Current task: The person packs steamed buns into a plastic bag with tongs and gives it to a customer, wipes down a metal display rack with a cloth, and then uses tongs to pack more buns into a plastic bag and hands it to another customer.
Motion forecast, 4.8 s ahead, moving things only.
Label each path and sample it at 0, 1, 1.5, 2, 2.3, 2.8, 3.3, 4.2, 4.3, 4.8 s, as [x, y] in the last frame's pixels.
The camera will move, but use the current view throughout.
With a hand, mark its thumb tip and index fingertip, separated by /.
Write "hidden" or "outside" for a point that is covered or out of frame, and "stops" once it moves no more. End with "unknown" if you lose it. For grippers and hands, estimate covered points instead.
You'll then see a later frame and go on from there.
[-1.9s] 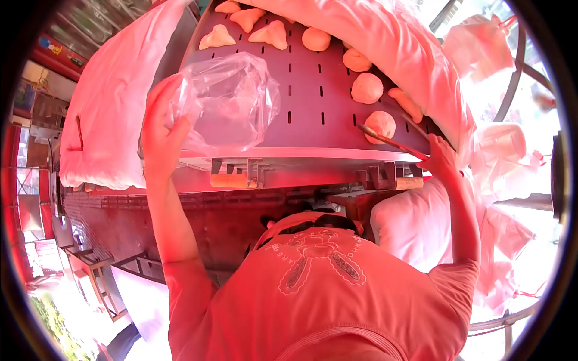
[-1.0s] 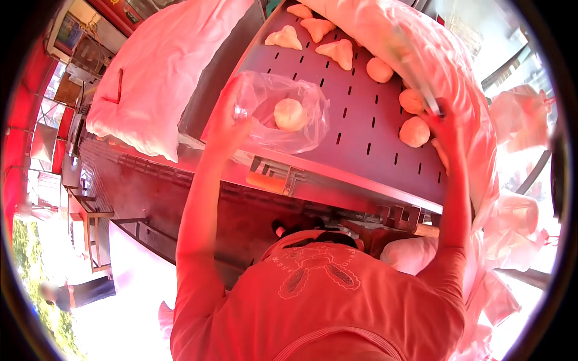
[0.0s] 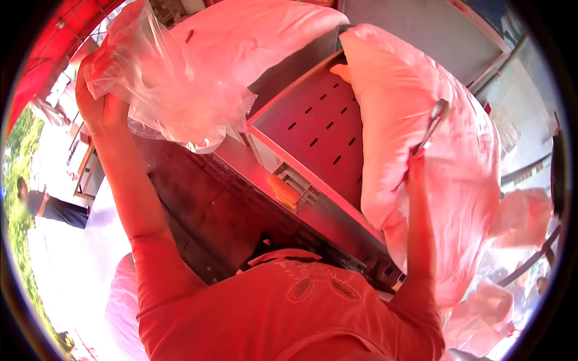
clear plastic bag: [176, 90] [132, 277] outside outside outside [118, 347] [107, 329] [116, 340] [114, 338] [112, 334]
metal tongs with red handles: [428, 134] [77, 268] [114, 307] [114, 306] [114, 305] [114, 295] [89, 297] [105, 301] [106, 299] [114, 300]
white quilt cover: [424, 144] [128, 239] stops
pale pink quilt cover: [122, 307] [122, 307] outside outside stops
round yellowish steamed bun: hidden hidden hidden hidden outside [134, 354] [118, 330] [122, 336] [120, 334] [118, 331]
round white steamed bun: hidden hidden hidden [142, 316] [142, 316] [149, 305] [119, 314] [141, 341] stops
round white steamed bun: hidden hidden hidden [133, 297] [133, 297] [132, 296] [102, 297] hidden hidden hidden
left hand: [93, 59]/[115, 31] [121, 268]/[123, 261] outside unknown
right hand: [409, 153]/[410, 154] [110, 259]/[107, 254] [134, 310]/[131, 305] unknown

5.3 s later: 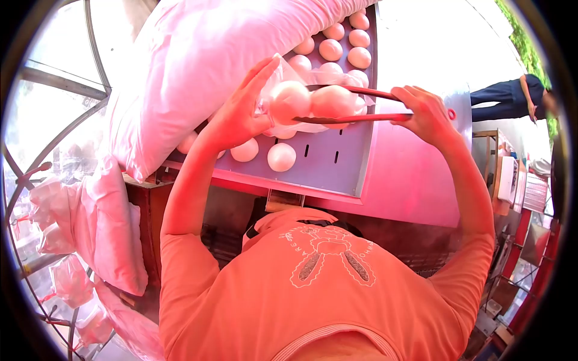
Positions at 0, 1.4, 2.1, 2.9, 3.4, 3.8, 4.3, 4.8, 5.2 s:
clear plastic bag: [303, 101] [211, 205] [47, 232] [83, 148] outside [403, 350] [455, 301] [478, 292] [497, 275]
metal tongs with red handles: [361, 105] [324, 21] [161, 65] [347, 109] [291, 109] stops
pale pink quilt cover: [208, 63] [208, 63] [199, 55] [271, 42] stops
round white steamed bun: [333, 106] [250, 126] hidden hidden hidden hidden hidden hidden hidden
left hand: [267, 113]/[276, 63] [162, 105]/[176, 72] [60, 219]/[71, 228] [42, 146]/[49, 141] [324, 338]/[336, 337] [416, 326]/[406, 335] [454, 296]/[454, 292] [478, 286]/[478, 285] [499, 267]/[499, 266]
right hand: [396, 123]/[397, 99] [317, 10]/[288, 13] [152, 76]/[159, 60] [315, 174]/[374, 166] [332, 307]/[360, 287] [400, 317]/[398, 315] [447, 300]/[444, 303] [476, 287]/[474, 288] [494, 272]/[494, 272]

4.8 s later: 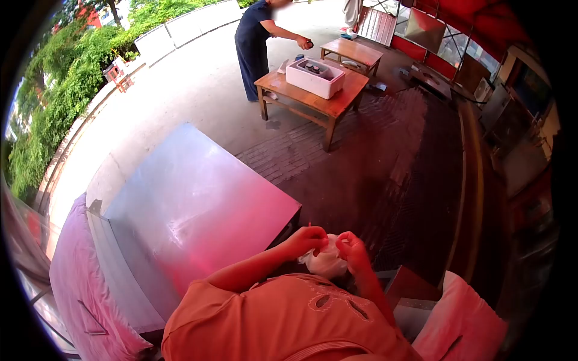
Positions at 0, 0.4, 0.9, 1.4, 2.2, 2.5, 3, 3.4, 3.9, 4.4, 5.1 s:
clear plastic bag: [325, 258] [354, 161] [352, 91] [335, 55] [279, 43] [272, 43] [269, 25] stops
left hand: [324, 244]/[323, 244] [351, 147]/[350, 145] [355, 91]/[353, 93] [332, 59]/[329, 59] [274, 41]/[273, 41] [267, 36]/[265, 36] [271, 97]/[271, 98] [268, 126]/[269, 128] [309, 125]/[311, 127] [321, 103]/[318, 110] [378, 223]/[378, 228]
right hand: [339, 240]/[339, 244] [360, 160]/[360, 160] [362, 93]/[362, 94] [333, 62]/[334, 63] [313, 58]/[312, 60] [322, 70]/[321, 73] [315, 81]/[316, 83] [325, 88]/[325, 91] [344, 106]/[344, 109] [350, 114]/[351, 116] [345, 141]/[345, 142]

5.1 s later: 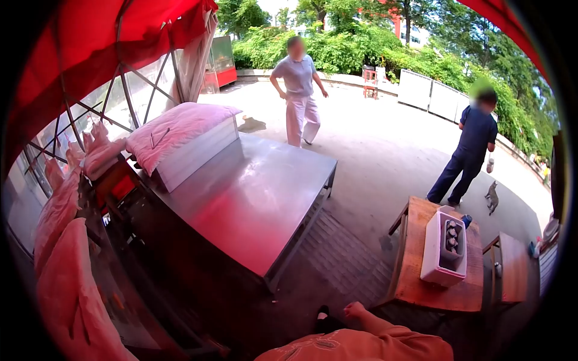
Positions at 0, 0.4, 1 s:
left hand: [239, 348]/[236, 348] [245, 327]/[245, 328] [207, 278]/[207, 282]
right hand: [343, 310]/[344, 311] [310, 286]/[313, 285] [284, 259]/[286, 262]

